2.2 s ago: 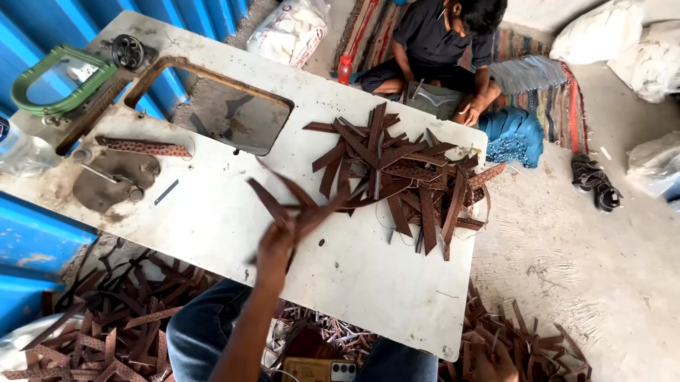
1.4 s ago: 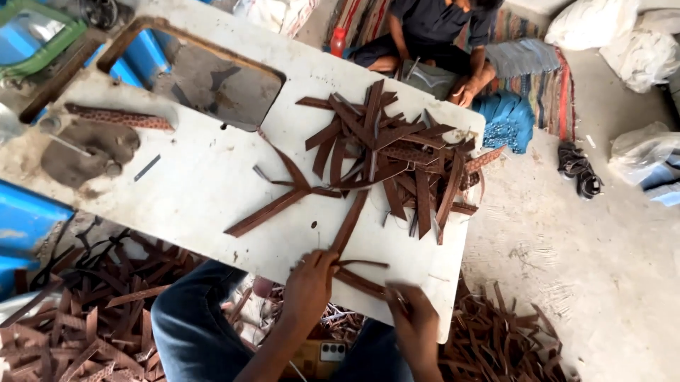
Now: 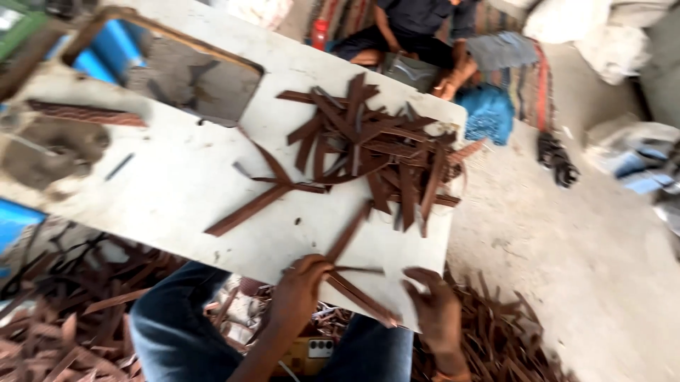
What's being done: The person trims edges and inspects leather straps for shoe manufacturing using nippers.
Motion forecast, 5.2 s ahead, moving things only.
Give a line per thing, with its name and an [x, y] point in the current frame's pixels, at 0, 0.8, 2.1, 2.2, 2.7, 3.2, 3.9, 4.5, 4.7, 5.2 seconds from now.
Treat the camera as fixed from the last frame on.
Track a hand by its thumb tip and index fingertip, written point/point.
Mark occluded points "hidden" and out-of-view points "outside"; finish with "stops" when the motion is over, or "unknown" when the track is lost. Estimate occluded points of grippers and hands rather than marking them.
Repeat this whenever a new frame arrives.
red-handled thread nippers: hidden [350, 293] [340, 281] [338, 282] [351, 288] [346, 283] [345, 278] [344, 275] [347, 278] [340, 274]
right hand: [409, 289]/[409, 273] [338, 293]/[336, 279] [338, 281]/[337, 269] [341, 284]/[338, 270] [340, 287]/[346, 269] [344, 281]/[344, 272] [343, 278]/[342, 272] [343, 276]/[342, 265] [344, 277]/[344, 267] [340, 274]/[339, 264]

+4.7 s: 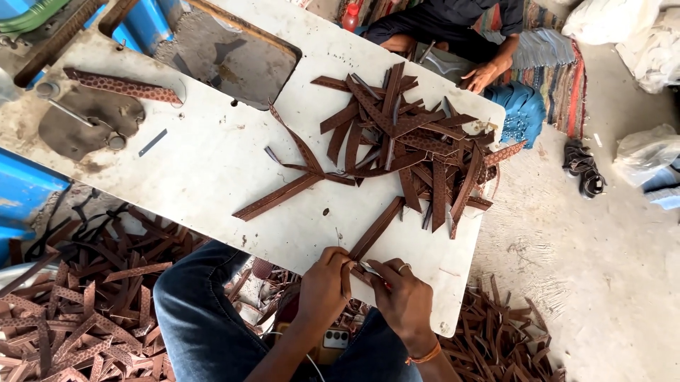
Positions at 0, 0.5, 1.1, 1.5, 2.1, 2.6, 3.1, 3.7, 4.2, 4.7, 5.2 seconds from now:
brown V-shaped leather strap: [356, 255] [357, 255] [358, 257] [358, 257] [356, 257] [356, 256] [352, 258] [353, 259] [352, 256] [355, 255] [363, 268]
red-handled thread nippers: [375, 275] [368, 271] [383, 282] [368, 275] [373, 276] [371, 270] [371, 275] [363, 274] [362, 271] [363, 269] [365, 289]
left hand: [350, 267]/[345, 264] [354, 266]/[347, 265] [349, 268]/[346, 267] [352, 270]/[344, 267] [341, 261]/[339, 261] [347, 268]/[342, 266] [331, 258]/[330, 262] [335, 261]/[333, 264] [329, 253]/[333, 256] [342, 268]/[341, 264] [341, 273]/[344, 276]
right hand: [372, 274]/[372, 264] [368, 271]/[367, 261] [373, 276]/[376, 264] [366, 274]/[367, 265] [365, 275]/[372, 266] [365, 272]/[369, 265] [365, 277]/[366, 268] [363, 276]/[367, 269] [362, 274]/[364, 271] [359, 271]/[363, 265] [359, 298]/[365, 281]

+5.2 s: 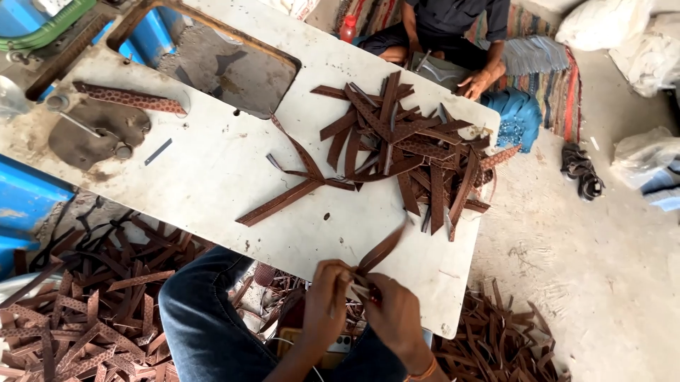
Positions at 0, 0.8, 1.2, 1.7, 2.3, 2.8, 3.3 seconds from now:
red-handled thread nippers: [367, 289] [376, 309] [381, 320] [381, 347] [402, 359] [401, 364] [396, 362]
left hand: [343, 273]/[346, 276] [301, 292]/[299, 283] [316, 271]/[303, 254] [333, 307]/[344, 300] [365, 341]/[371, 325] [370, 341]/[373, 325] [343, 321]/[361, 314]
right hand: [361, 297]/[366, 281] [272, 322]/[266, 295] [404, 297]/[376, 281] [421, 311]/[360, 302] [432, 340]/[364, 341] [433, 339]/[366, 338] [435, 334]/[363, 321]

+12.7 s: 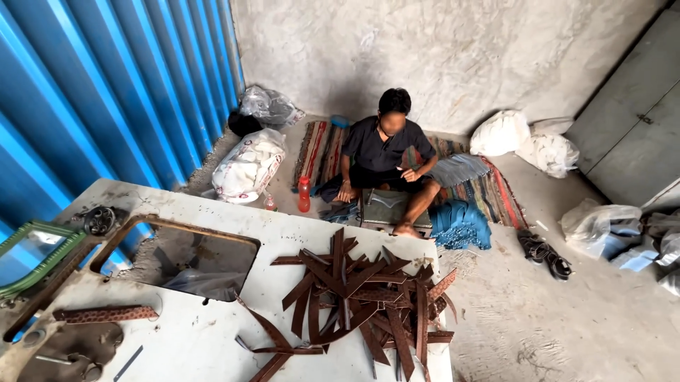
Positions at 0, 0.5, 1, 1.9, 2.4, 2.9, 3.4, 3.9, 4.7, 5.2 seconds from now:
brown V-shaped leather strap: [285, 351] [285, 351] [285, 351] [285, 351] [285, 351] outside outside outside outside outside

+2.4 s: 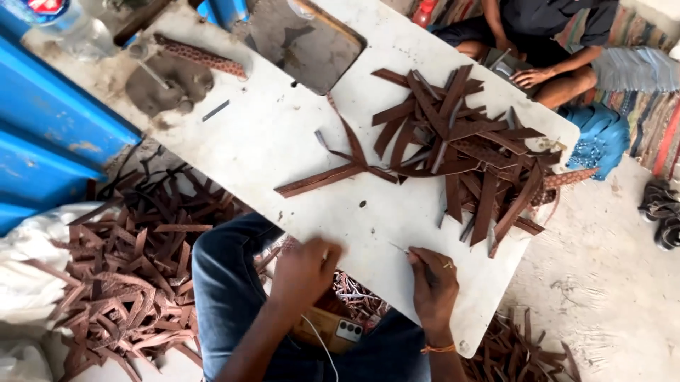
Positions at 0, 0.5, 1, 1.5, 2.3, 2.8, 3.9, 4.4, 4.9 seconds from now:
brown V-shaped leather strap: [358, 167] [359, 188] [373, 220] [364, 223] [355, 231] [363, 231] [372, 244] stops
red-handled thread nippers: [414, 258] [420, 253] [445, 253] [465, 261] [452, 270] [405, 244] [396, 261] [392, 267] [391, 258]
left hand: [339, 247]/[334, 249] [340, 196]/[335, 189] [366, 217]/[372, 216] [348, 244]/[362, 227] [359, 237]/[354, 231] [358, 239]/[352, 234] [364, 248]/[366, 245] stops
right hand: [411, 256]/[414, 248] [427, 256]/[427, 249] [459, 252]/[451, 253] [471, 261]/[463, 250] [444, 257]/[438, 250] [397, 246]/[397, 233] [379, 257]/[394, 245] [374, 266]/[393, 265] [384, 258]/[395, 259]

